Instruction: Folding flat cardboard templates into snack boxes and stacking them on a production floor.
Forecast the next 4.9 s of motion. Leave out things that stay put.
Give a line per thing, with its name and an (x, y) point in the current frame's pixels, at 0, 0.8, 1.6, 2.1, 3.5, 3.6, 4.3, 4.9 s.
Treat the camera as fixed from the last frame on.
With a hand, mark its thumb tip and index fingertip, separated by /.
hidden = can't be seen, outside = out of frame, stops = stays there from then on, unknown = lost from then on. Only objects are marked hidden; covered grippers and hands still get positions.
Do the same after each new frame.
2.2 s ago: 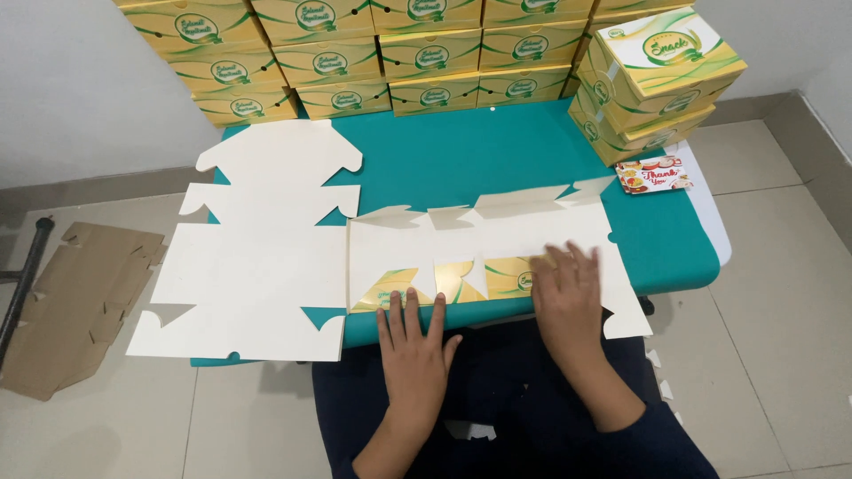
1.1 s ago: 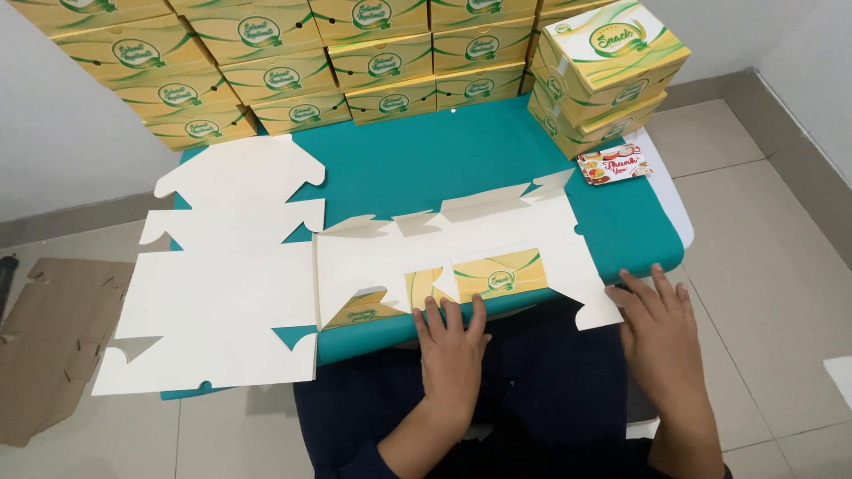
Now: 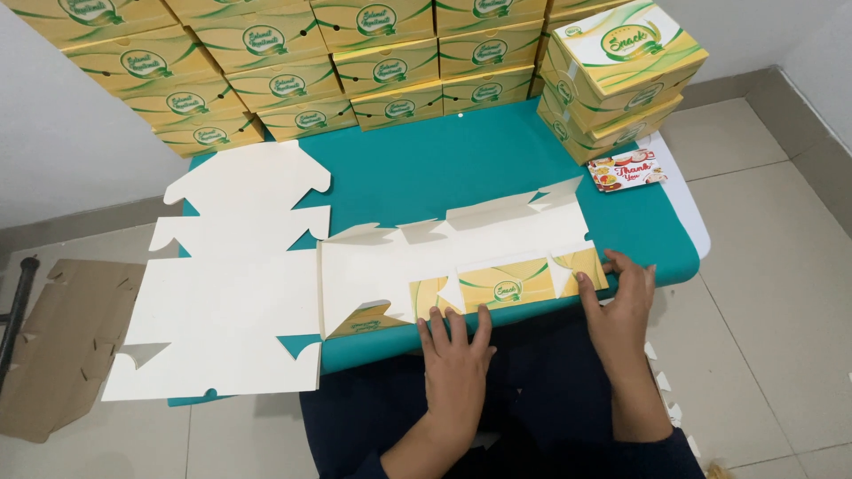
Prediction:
yellow snack box folded from a template: (455, 263) (459, 264) (440, 233) (444, 232) (439, 237) (437, 237) (443, 236) (442, 225)
left hand: (491, 350)/(480, 305) (494, 354)/(480, 304) (492, 283)/(448, 224) (501, 254)/(501, 240) (453, 286)/(439, 263) (438, 292)/(397, 264) (471, 263)/(479, 253) (475, 252)/(466, 246)
right hand: (581, 277)/(608, 254) (586, 290)/(597, 267) (561, 237)/(558, 235) (552, 238)/(550, 227) (537, 249)/(527, 241) (535, 248)/(527, 240) (536, 249)/(528, 243) (535, 251)/(519, 241)

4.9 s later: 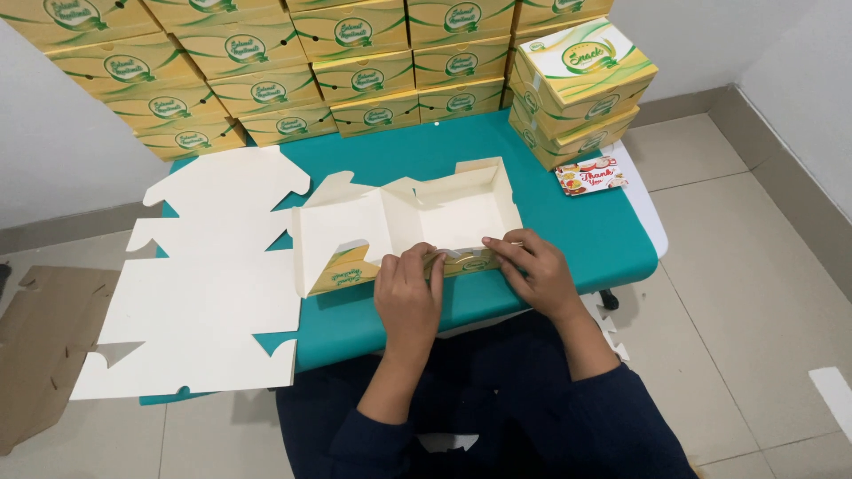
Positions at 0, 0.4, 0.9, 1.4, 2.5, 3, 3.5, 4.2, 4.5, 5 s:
yellow snack box folded from a template: (410, 226) (407, 224) (422, 209) (429, 212) (431, 191) (446, 198) (446, 203) (438, 207) (439, 204) (440, 199)
left hand: (442, 252)/(432, 246) (460, 250)/(457, 241) (477, 249)/(478, 242) (436, 280)/(441, 275) (379, 255)/(377, 252) (401, 271)/(401, 263) (400, 271)/(405, 255) (379, 267)/(372, 268) (389, 264)/(379, 259) (403, 263)/(397, 266)
right hand: (499, 252)/(484, 242) (502, 253)/(486, 246) (502, 253)/(489, 244) (545, 225)/(536, 202) (479, 234)/(472, 236) (456, 247)/(445, 241) (434, 259)/(424, 249) (424, 268)/(412, 260) stops

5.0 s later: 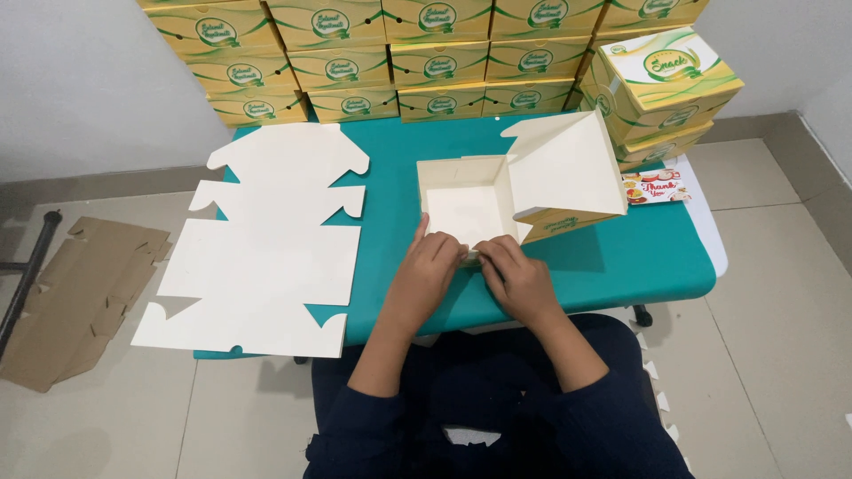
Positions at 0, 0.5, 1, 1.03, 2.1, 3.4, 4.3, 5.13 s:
yellow snack box folded from a template: (513, 190) (499, 194) (493, 188) (493, 185) (486, 190) (508, 212) (505, 204) (504, 204)
thank you card: (655, 186) (655, 186) (655, 186) (655, 186) (519, 210) (497, 215) stops
left hand: (467, 249)/(461, 252) (404, 205)/(410, 188) (469, 190)/(451, 168) (469, 189)/(452, 169) (438, 181)/(447, 173) (421, 183)/(429, 148) (468, 201)/(441, 166) (460, 199)/(439, 167)
right hand: (483, 257)/(475, 250) (527, 233)/(524, 246) (580, 188)/(560, 183) (592, 191)/(575, 180) (543, 223)/(530, 216) (547, 186)/(558, 148) (569, 186)/(567, 156) (554, 193)/(561, 159)

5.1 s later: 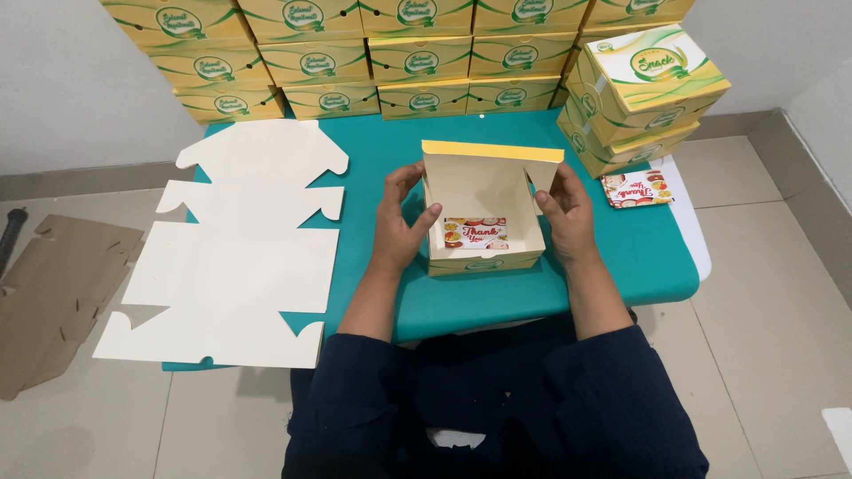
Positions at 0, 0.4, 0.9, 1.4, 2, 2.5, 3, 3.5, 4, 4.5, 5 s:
left hand: (442, 204)/(420, 171) (435, 201)/(419, 171) (433, 203)/(419, 171) (424, 204)/(415, 158) (424, 204)/(421, 152) (421, 199)/(410, 149) (428, 205)/(432, 173) (428, 203)/(437, 173) (432, 207)/(439, 167) (435, 201)/(432, 162) (438, 200)/(441, 173)
right hand: (538, 197)/(546, 161) (538, 197)/(546, 161) (542, 198)/(547, 164) (529, 191)/(539, 155) (528, 198)/(532, 163) stops

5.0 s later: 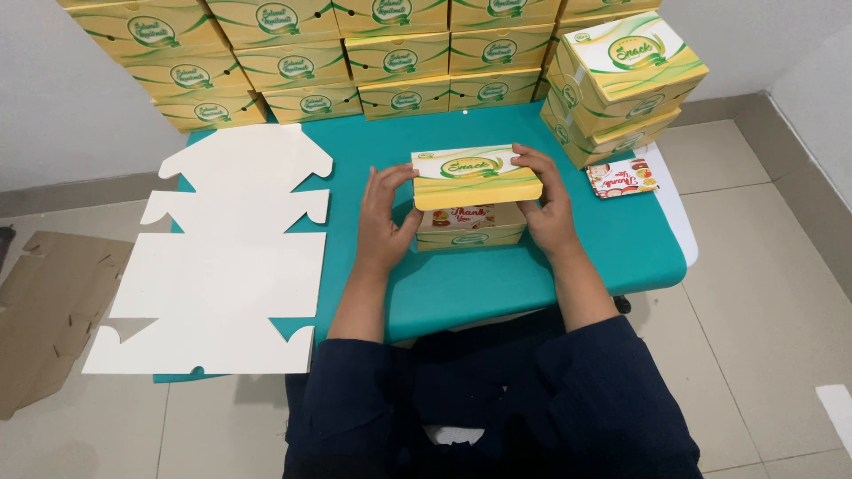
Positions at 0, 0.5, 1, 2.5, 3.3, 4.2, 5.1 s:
yellow snack box folded from a template: (471, 194) (480, 189) (482, 189) (482, 188) (481, 187) (485, 172) (652, 17)
left hand: (419, 198)/(419, 170) (435, 216)/(432, 168) (443, 220)/(442, 189) (440, 209)/(437, 182) (440, 209)/(433, 166) (465, 225)/(409, 182) (485, 271)/(459, 239)
right hand: (514, 184)/(512, 161) (546, 215)/(548, 163) (533, 212)/(522, 199) (541, 205)/(529, 190) (532, 207)/(536, 167) (498, 222)/(485, 203) (605, 152)/(570, 118)

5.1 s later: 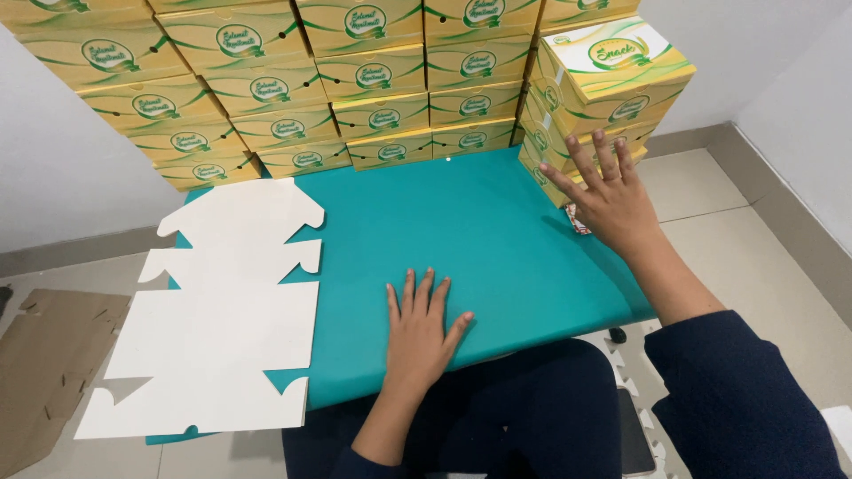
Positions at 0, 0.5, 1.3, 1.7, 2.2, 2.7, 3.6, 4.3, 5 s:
flat white cardboard box template: (226, 302) (226, 302) (226, 302) (226, 302) (224, 310) (207, 308) (408, 259) (435, 262) (430, 257)
closed yellow snack box: (556, 180) (560, 173) (571, 170) stops
left hand: (472, 312)/(447, 282) (474, 311)/(448, 282) (462, 318)/(454, 290) (365, 430)/(352, 376) (215, 422)/(212, 414) (180, 421)/(187, 390) (456, 401)/(466, 368) (496, 376)/(505, 344) (457, 398)/(430, 331)
right hand: (580, 193)/(541, 165) (560, 185)/(588, 125) (453, 311)/(446, 281) (450, 308)/(458, 279) (452, 308)/(459, 280) (463, 306)/(470, 278) (538, 271)/(508, 265) (507, 333)/(499, 316) (470, 347)/(465, 337)

